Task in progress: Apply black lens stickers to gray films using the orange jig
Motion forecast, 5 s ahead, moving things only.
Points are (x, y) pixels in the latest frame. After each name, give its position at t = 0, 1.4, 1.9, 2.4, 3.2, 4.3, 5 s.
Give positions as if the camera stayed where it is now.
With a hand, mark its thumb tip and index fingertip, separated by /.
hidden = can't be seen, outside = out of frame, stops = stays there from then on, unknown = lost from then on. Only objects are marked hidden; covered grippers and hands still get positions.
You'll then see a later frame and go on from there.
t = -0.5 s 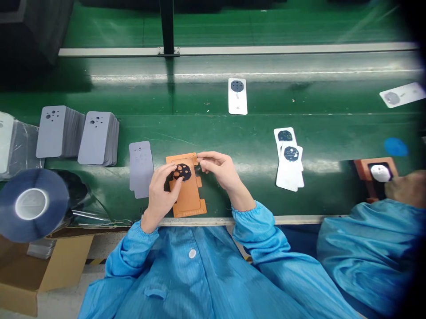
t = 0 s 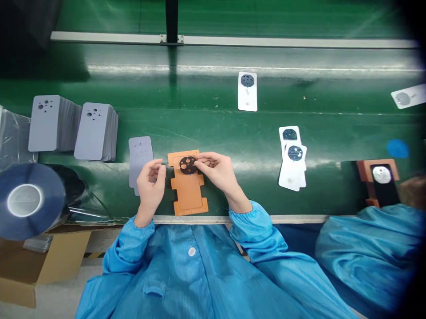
round black lens sticker: (188, 165) (184, 167) (186, 167) (185, 167) hidden hidden (163, 177)
gray phone-back film with white face: (140, 162) (140, 162) (140, 162) (142, 165) (187, 183) (188, 185) (166, 196)
left hand: (165, 167)/(163, 161) (178, 169)/(170, 168) (177, 170)/(171, 169) (146, 177)/(130, 176) (180, 192)/(168, 194) (181, 197)/(177, 183) (165, 191)/(157, 175)
right hand: (194, 163)/(193, 158) (193, 164)/(185, 159) (201, 163)/(194, 156) (204, 165)/(198, 158) (193, 172)/(190, 147) (175, 189)/(175, 167) (182, 205)/(174, 189)

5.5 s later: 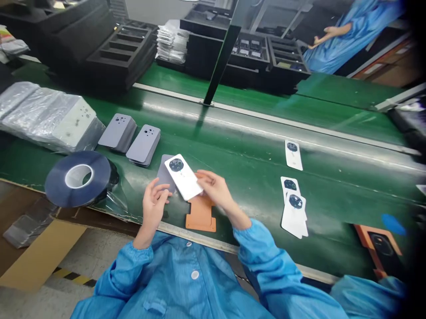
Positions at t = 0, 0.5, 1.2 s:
round black lens sticker: (176, 164) (208, 126) (200, 130)
gray phone-back film with white face: (184, 176) (208, 133) (201, 138)
left hand: (166, 190)/(159, 179) (99, 210)/(99, 206) (134, 192)/(135, 186)
right hand: (198, 179)/(196, 171) (214, 142)/(217, 138) (160, 165)/(162, 165)

